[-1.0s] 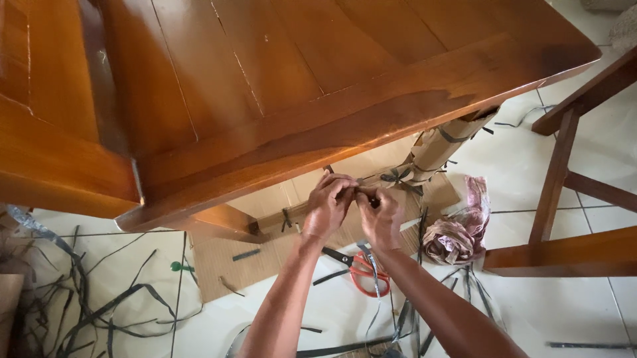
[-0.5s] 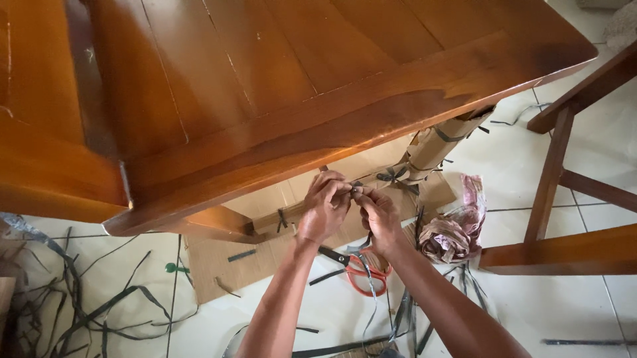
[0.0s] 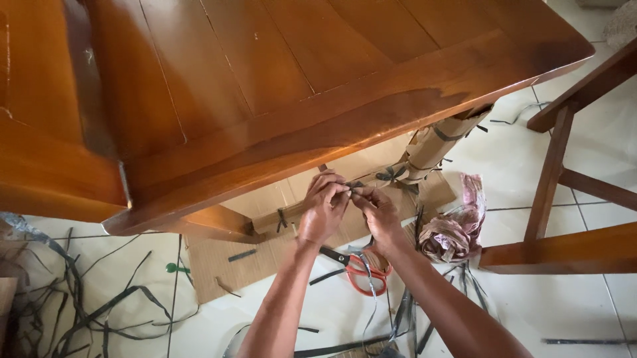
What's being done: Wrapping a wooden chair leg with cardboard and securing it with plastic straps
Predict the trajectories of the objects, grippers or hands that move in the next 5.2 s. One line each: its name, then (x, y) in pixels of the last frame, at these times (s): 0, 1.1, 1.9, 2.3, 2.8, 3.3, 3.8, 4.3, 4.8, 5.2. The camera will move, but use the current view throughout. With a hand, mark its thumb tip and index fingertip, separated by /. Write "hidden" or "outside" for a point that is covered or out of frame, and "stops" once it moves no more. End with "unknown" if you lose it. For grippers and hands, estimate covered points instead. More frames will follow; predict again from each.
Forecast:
orange-handled scissors: (357, 266) (357, 266) (357, 266) (357, 278) (354, 280) (380, 262) (372, 254) (367, 244) (371, 248) (365, 255)
black plastic strap: (353, 190) (355, 208) (344, 208) (342, 208) (343, 210) (342, 209) (349, 258) (347, 258) (350, 271) (351, 291)
left hand: (350, 192)/(348, 191) (346, 190)/(347, 188) (342, 215)/(347, 215) (344, 217)/(348, 215) (344, 217)/(346, 213) (342, 217)/(345, 215) (341, 220)/(343, 215) (344, 217)/(347, 216) (344, 219)/(348, 220) (331, 224)/(337, 227)
right hand: (353, 197)/(354, 195) (361, 226)/(354, 225) (364, 265)/(363, 264) (376, 286)/(366, 259) (367, 296)/(370, 286) (380, 279)/(374, 257) (376, 263)/(359, 252) (377, 249)/(363, 249) (375, 257)/(368, 259) (383, 265)/(371, 261)

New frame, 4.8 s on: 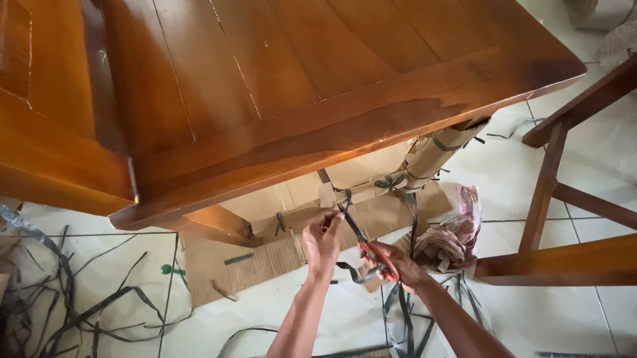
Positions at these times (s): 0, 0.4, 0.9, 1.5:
orange-handled scissors: (368, 247) (363, 255) (358, 262) (363, 264)
black plastic strap: (347, 268) (348, 289) (355, 292) (342, 229)
left hand: (342, 218)/(346, 218) (330, 223)/(335, 226) (329, 236)/(331, 240) (316, 220)/(318, 220)
right hand: (373, 256)/(365, 258) (380, 265)/(369, 262) (364, 263)/(357, 256) (361, 238)/(362, 227)

